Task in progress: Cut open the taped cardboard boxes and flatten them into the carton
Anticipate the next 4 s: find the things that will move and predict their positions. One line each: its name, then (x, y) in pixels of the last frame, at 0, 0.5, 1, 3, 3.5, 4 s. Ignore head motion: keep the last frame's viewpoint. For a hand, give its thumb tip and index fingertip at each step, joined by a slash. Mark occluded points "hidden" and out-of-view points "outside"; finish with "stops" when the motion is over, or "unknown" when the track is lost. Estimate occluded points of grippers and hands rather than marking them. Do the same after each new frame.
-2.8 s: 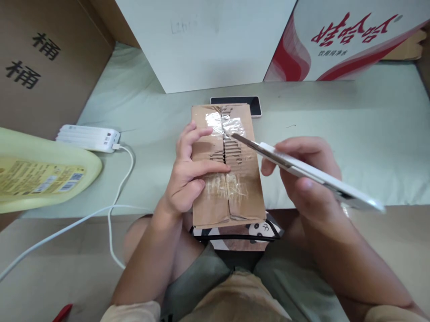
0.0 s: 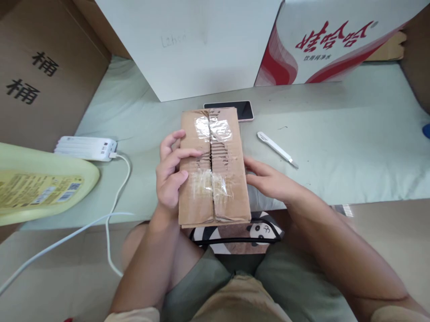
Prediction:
small taped cardboard box: (213, 166) (203, 162) (214, 132) (225, 138) (227, 137) (221, 141)
left hand: (192, 176)/(199, 157) (181, 160)/(177, 155) unknown
right hand: (237, 176)/(223, 155) (239, 172)/(230, 145) (254, 161)/(247, 131) (256, 165)/(255, 141) (282, 162)/(257, 159) (252, 173)/(256, 150)

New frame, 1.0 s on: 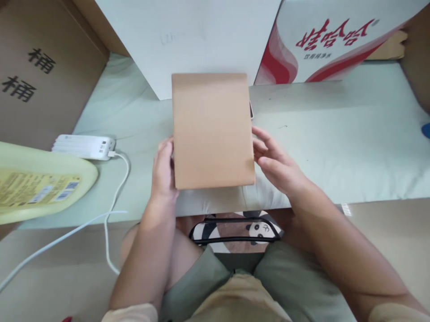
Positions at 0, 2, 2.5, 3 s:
small taped cardboard box: (213, 131) (224, 137) (227, 136) (221, 140)
right hand: (254, 160)/(247, 130) (255, 164)/(254, 140) (282, 162)/(256, 159) (252, 173)/(256, 149)

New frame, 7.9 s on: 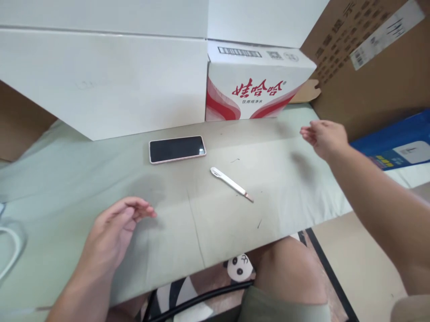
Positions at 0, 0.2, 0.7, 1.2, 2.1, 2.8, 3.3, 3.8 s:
small taped cardboard box: hidden hidden outside outside (147, 205) (156, 204) (119, 151) (152, 202)
left hand: (142, 205)/(143, 206) (131, 220)/(121, 219) outside outside outside (57, 223)/(73, 203) (22, 219)/(88, 211) (37, 285)/(62, 294)

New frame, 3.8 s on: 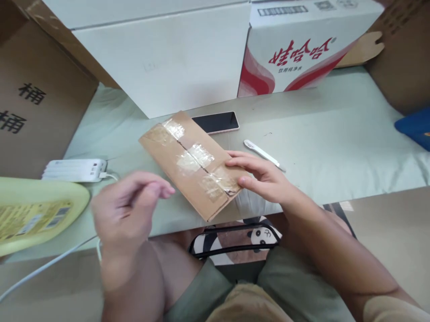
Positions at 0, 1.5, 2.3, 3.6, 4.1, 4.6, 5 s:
white utility knife: (263, 155) (322, 132) (262, 205) (287, 194) (261, 210) (256, 206) (254, 204)
small taped cardboard box: (195, 165) (193, 165) (197, 163) (213, 169) (225, 176) stops
left hand: (158, 182)/(166, 194) (174, 172)/(184, 162) (175, 175)/(186, 163) (192, 182)/(199, 169) (205, 192)/(213, 178) stops
right hand: (235, 181)/(222, 167) (298, 140)/(297, 135) (245, 208)/(235, 205) (280, 196)/(265, 185) (251, 208)/(242, 204) (247, 203)/(240, 202) (246, 201)/(237, 199)

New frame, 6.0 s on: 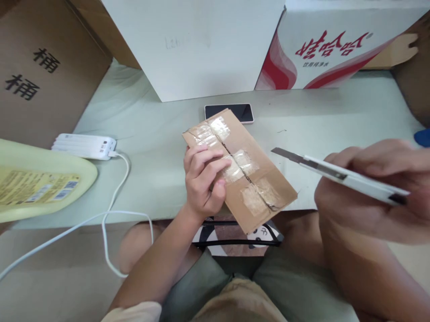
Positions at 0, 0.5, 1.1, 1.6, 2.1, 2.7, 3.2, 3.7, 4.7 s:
white utility knife: (343, 176) (273, 156) (282, 170) (351, 158) (295, 142) (288, 133) stops
small taped cardboard box: (240, 170) (251, 179) (251, 179) (251, 179) (251, 178) (250, 180) (216, 175) (239, 154) (242, 143)
left hand: (221, 179)/(232, 166) (231, 186)/(243, 172) (231, 186)/(244, 172) (230, 185)/(242, 171) (228, 183)/(241, 172) (228, 184)/(237, 177) (181, 171)/(193, 160) unknown
right hand: (389, 181)/(331, 175) (266, 158)/(260, 148) (274, 169)/(268, 168) (350, 153)/(329, 147) (282, 154)/(286, 147) (271, 177)/(262, 148) (253, 163)/(239, 161) (293, 148)/(270, 137) (278, 162)/(266, 163)

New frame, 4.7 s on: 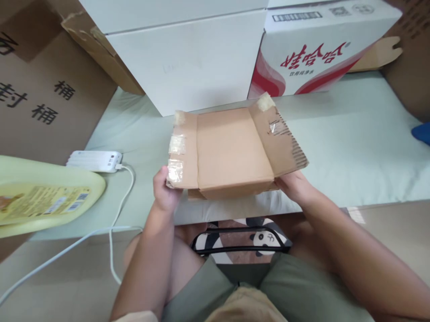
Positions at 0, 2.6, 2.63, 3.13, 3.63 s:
small taped cardboard box: (235, 150) (214, 139) (217, 133) outside hidden
left hand: (160, 163)/(181, 166) (168, 154)/(168, 146) (169, 153)/(169, 145) (172, 153)/(172, 151) (188, 150)/(185, 146)
right hand: (270, 167)/(261, 168) (270, 170)/(265, 174) (269, 170)/(267, 176) (424, 133)/outside unknown

